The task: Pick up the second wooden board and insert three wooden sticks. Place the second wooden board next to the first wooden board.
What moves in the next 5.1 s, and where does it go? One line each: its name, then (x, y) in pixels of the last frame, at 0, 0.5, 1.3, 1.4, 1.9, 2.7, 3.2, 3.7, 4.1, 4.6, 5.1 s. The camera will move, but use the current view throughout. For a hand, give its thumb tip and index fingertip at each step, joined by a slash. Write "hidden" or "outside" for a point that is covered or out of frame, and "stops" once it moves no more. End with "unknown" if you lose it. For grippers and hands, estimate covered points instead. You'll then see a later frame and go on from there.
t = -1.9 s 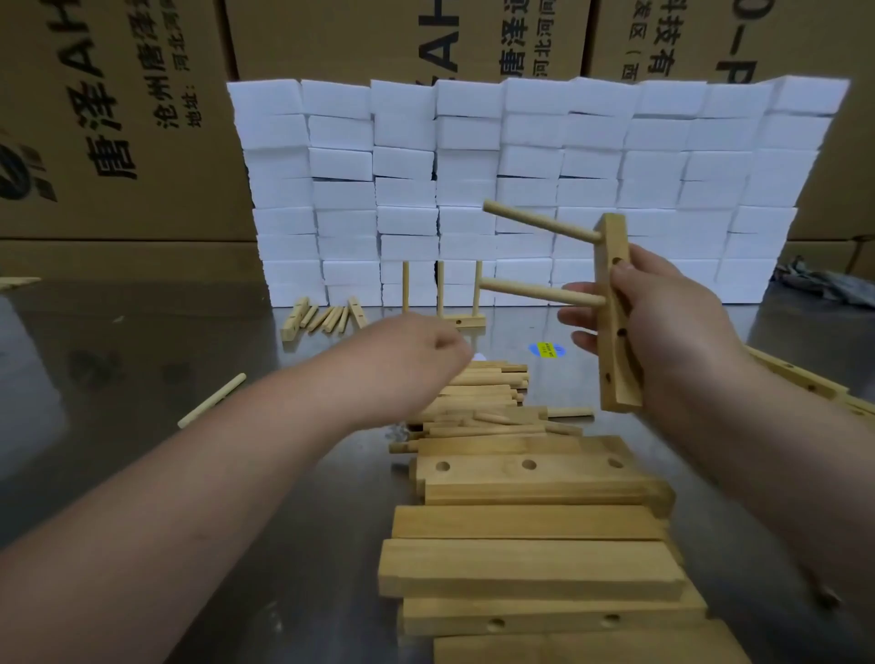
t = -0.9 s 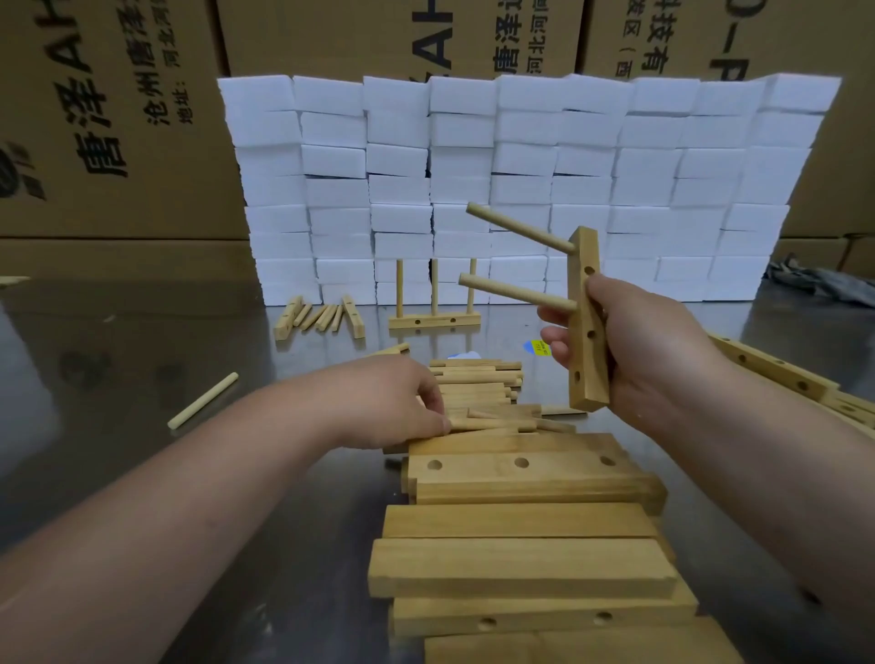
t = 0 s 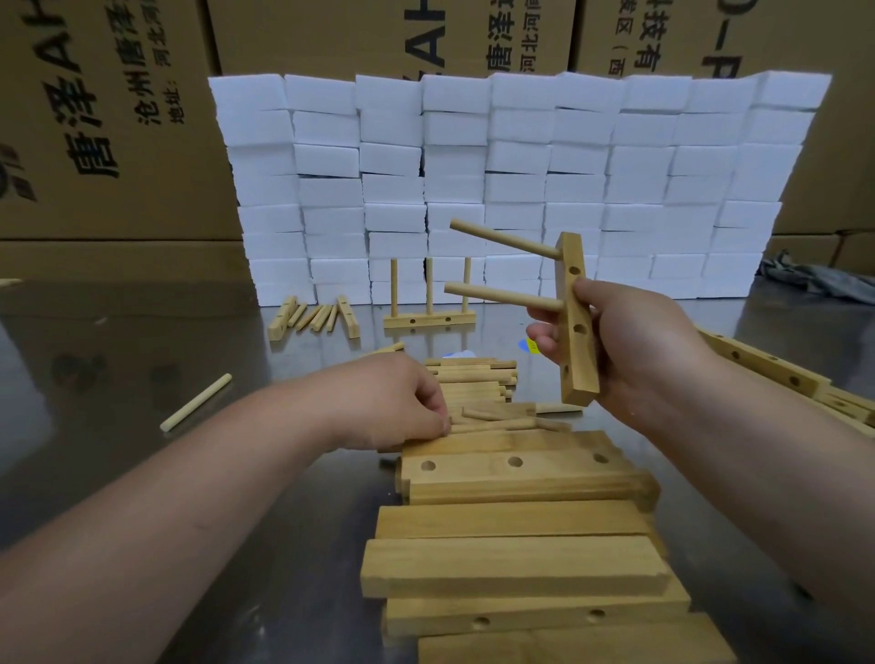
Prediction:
wooden board with holes and pegs: (577, 318) (578, 318) (607, 292) (605, 290) (597, 281) (593, 275) (543, 296) (435, 311) (424, 327) (431, 323) (435, 317)
round wooden stick: (485, 426) (488, 424) (540, 350) (541, 349) (534, 352) (484, 260) (433, 289) (384, 275) (382, 293) (392, 290) (396, 284)
left hand: (458, 420)/(453, 433) (473, 412)/(459, 430) (509, 336)/(538, 350) (520, 338)/(544, 350) (532, 337)/(544, 362) (479, 263)/(473, 308) (491, 339)/(485, 358) (399, 316)/(387, 322) (385, 329)/(375, 338) (388, 318)/(377, 330) (378, 317)/(380, 325)
right hand: (568, 283)/(550, 297) (569, 284)/(552, 296) (605, 262)/(576, 262) (603, 258)/(574, 259) (593, 246)/(555, 264) (610, 257)/(575, 268) (553, 284)/(522, 297) (535, 303)/(531, 298) (530, 312)/(521, 307) (525, 316)/(512, 317) (522, 314)/(512, 318)

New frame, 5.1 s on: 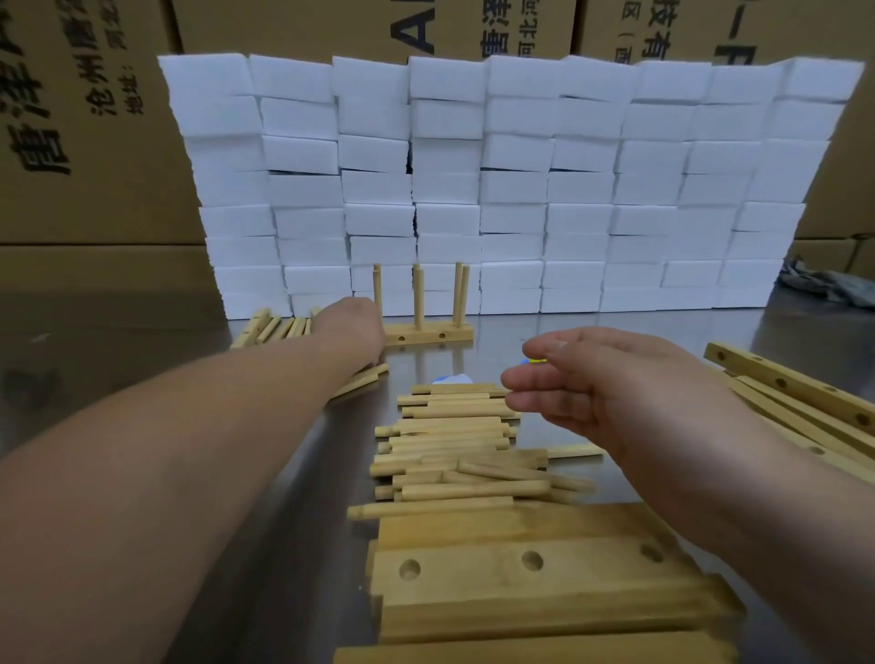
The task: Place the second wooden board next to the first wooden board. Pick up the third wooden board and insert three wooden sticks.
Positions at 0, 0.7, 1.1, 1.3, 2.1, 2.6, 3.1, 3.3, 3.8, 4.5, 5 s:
wooden board with holes: (535, 579) (535, 579) (535, 579) (534, 582) (529, 568) (692, 386) (657, 405) (657, 413) (656, 440) (562, 314) (585, 308)
round wooden stick: (379, 297) (353, 304) stops
round wooden stick: (351, 387) (363, 397) (362, 371) (363, 368) (392, 403) (411, 278) (500, 294) (497, 301) (502, 316) (408, 256) (454, 218)
round wooden stick: hidden hidden hidden hidden hidden (509, 499) (509, 499) (509, 499) (509, 499) (509, 499) (500, 483)
left hand: (360, 333)/(362, 342) (350, 401)/(347, 410) (347, 380)/(356, 362) (348, 371)/(369, 356) (385, 399)/(406, 398) (393, 268)/(434, 263) (508, 289)/(556, 274) (527, 294)/(569, 272) (518, 296)/(540, 329) (386, 192)/(405, 239) (485, 457)/(482, 447)
right hand: (534, 342)/(521, 348) (513, 359)/(495, 375) (482, 497)/(481, 509) (448, 609)/(427, 532) (435, 617)/(409, 536) (584, 230)/(577, 257) (586, 257)/(544, 295) (580, 260)/(549, 312) (576, 270)/(534, 296) (548, 286)/(526, 332) (573, 279)/(551, 319)

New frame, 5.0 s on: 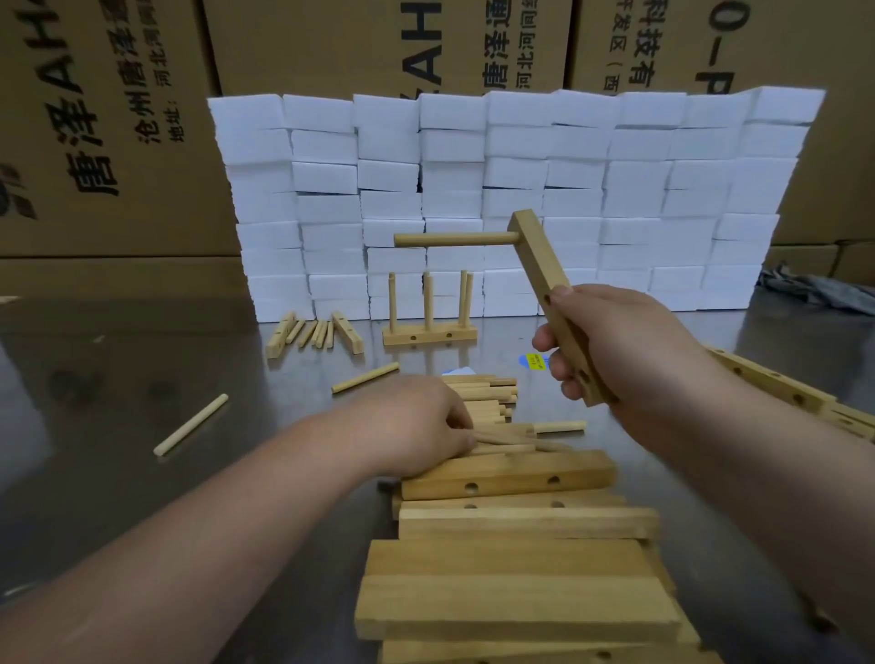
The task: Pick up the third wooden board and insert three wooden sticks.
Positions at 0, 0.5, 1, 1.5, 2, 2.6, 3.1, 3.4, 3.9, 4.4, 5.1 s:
wooden board with holes: (556, 307) (611, 281) (588, 286) (567, 291) (564, 293) (568, 289) (567, 288) (565, 293) (602, 294) (576, 313) (623, 288)
round wooden stick: (457, 240) (532, 203) (498, 207) (461, 215) (455, 216) (459, 200) (455, 201) (448, 213) (521, 212) (495, 226) (559, 204)
round wooden stick: (492, 438) (517, 300) (516, 294) (504, 307) (504, 300) (508, 296) (517, 296) (518, 304) (530, 288) (502, 297) (554, 270)
round wooden stick: hidden hidden hidden hidden hidden hidden hidden hidden hidden (483, 446) (535, 358)
left hand: (483, 427)/(481, 422) (454, 298)/(468, 315) (457, 297)/(478, 304) (498, 296)/(512, 317) (502, 295)/(504, 288) (508, 290)/(516, 283) (509, 292)/(495, 308) (503, 286)/(518, 329) (449, 397)/(463, 400) (469, 450)/(478, 440) (501, 341)/(520, 353)
right hand: (548, 285)/(531, 315) (603, 266)/(583, 273) (578, 272)/(555, 245) (558, 272)/(532, 240) (566, 262)/(526, 234) (566, 252)/(525, 241) (564, 250)/(526, 231) (563, 258)/(524, 227) (605, 271)/(576, 262) (571, 288)/(542, 320) (622, 269)/(593, 279)

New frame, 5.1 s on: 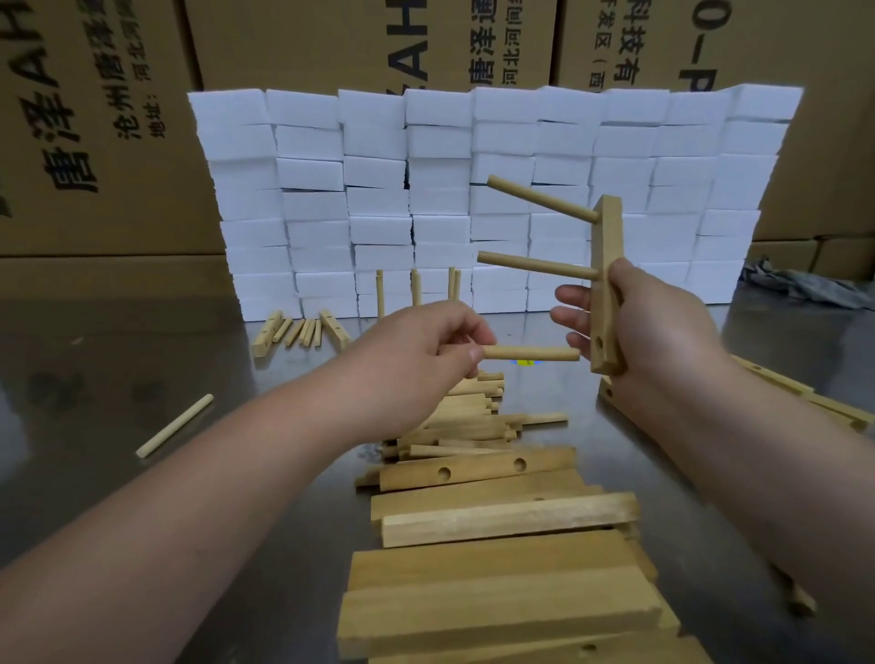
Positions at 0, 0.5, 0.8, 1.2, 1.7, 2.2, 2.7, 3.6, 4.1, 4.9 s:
wooden board with holes: (607, 283) (594, 272) (603, 268) (607, 257) (596, 248) (593, 256) (594, 274) (507, 303) (548, 296) (543, 331)
round wooden stick: (543, 200) (512, 190) (521, 185) (526, 163) (498, 156) (491, 160) (524, 173) (384, 206) (539, 190) (448, 240)
round wooden stick: (537, 266) (516, 268) (525, 265) (528, 250) (513, 254) (509, 263) (523, 249) (499, 216) (483, 252) (513, 328)
round wooden stick: (520, 353) (535, 341) (540, 343) (544, 337) (542, 345) (542, 358) (527, 323) (622, 208) (439, 337) (474, 440)
left hand: (486, 336)/(505, 348) (510, 327)/(540, 333) (515, 324)/(547, 339) (529, 319)/(550, 341) (538, 344)/(549, 343) (537, 332)/(552, 381) (476, 251)/(499, 284) (441, 288)/(443, 297) (442, 238)/(448, 168) (513, 311)/(488, 336)
right hand: (606, 264)/(577, 274) (594, 254)/(562, 263) (602, 249)/(567, 259) (610, 240)/(569, 250) (599, 237)/(562, 245) (597, 241)/(557, 255) (593, 254)/(563, 259) (580, 220)/(485, 294) (530, 274)/(533, 289) (535, 277)/(504, 252)

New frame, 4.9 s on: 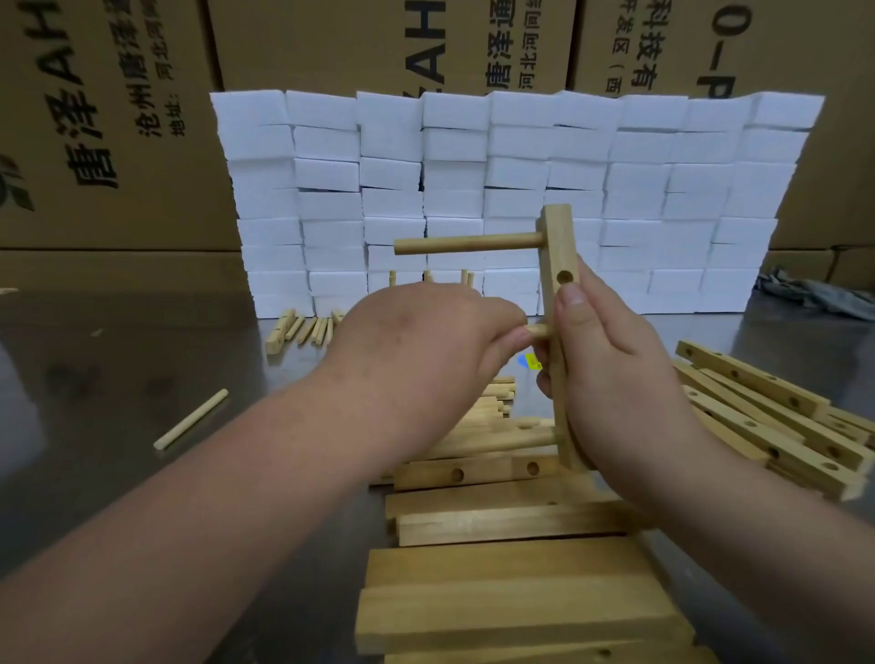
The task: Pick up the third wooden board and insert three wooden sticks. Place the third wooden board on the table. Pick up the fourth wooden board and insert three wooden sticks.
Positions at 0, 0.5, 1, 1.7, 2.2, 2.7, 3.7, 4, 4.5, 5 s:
wooden board with holes: (563, 337) (566, 324) (545, 297) (441, 326) (430, 343) stops
wooden board with holes: (491, 471) (491, 471) (491, 471) (491, 471) (491, 471) (491, 471) (492, 472) (494, 475) (533, 362) (570, 330)
round wooden stick: (469, 244) (512, 229) (622, 198) (489, 283) (470, 302) (471, 303) (478, 300) stops
round wooden stick: (532, 333) (512, 306) (538, 216) (450, 282) (431, 305) (432, 305) (432, 304) (432, 304) (432, 304) hidden
round wooden stick: (489, 442) (479, 394) (445, 231) (400, 275) (388, 308) (392, 303) (392, 304) (392, 304) hidden hidden
round wooden stick: hidden hidden hidden hidden hidden (480, 407) (472, 435) (469, 431) (408, 269) (479, 290)
left hand: (535, 316)/(505, 340) (521, 229)/(506, 231) (475, 297)/(457, 285) (406, 314)/(397, 316) (391, 337)/(378, 345) (398, 341)/(389, 347) (479, 420)/(469, 427) (471, 421)/(463, 427) (398, 275)/(412, 267) (478, 282)/(497, 279)
right hand: (555, 283)/(523, 257) (564, 262)/(546, 278) (555, 281)/(549, 289) (547, 367)/(533, 379) (528, 363)/(513, 379) (516, 370)/(505, 387) (490, 448)/(476, 448) (481, 470)/(469, 450) (514, 356)/(516, 368) (542, 284)/(520, 310)

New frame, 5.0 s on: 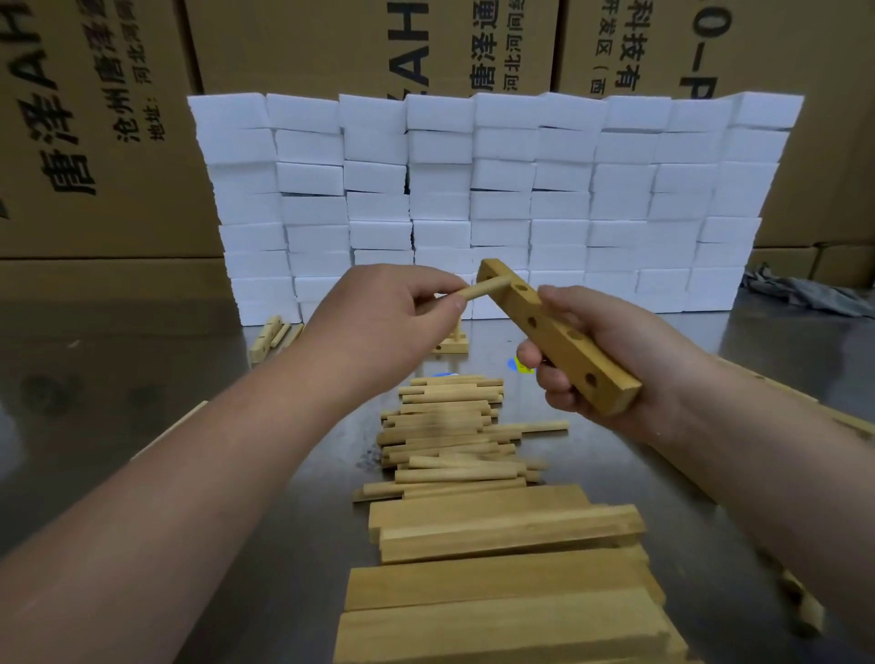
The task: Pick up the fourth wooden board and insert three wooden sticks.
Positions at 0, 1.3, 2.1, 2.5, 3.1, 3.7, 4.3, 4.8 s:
wooden board with holes: (555, 335) (554, 365) (562, 352) (570, 352) (568, 342) (569, 345) (567, 353) (593, 341)
round wooden stick: (462, 296) (449, 310) (441, 254) (446, 269) (455, 276) (457, 273) (464, 283) (543, 243)
left hand: (461, 287)/(481, 284) (465, 301)/(452, 327) (447, 246)/(442, 245) (452, 263)/(447, 268) (460, 263)/(463, 269) (462, 254)/(465, 262) (464, 264)/(468, 303) (473, 434)/(468, 426)
right hand: (526, 289)/(505, 315) (507, 303)/(489, 267) (520, 284)/(496, 282) (524, 284)/(510, 276) (527, 275)/(497, 246) (519, 278)/(499, 260) (519, 286)/(496, 248) (579, 296)/(559, 307)

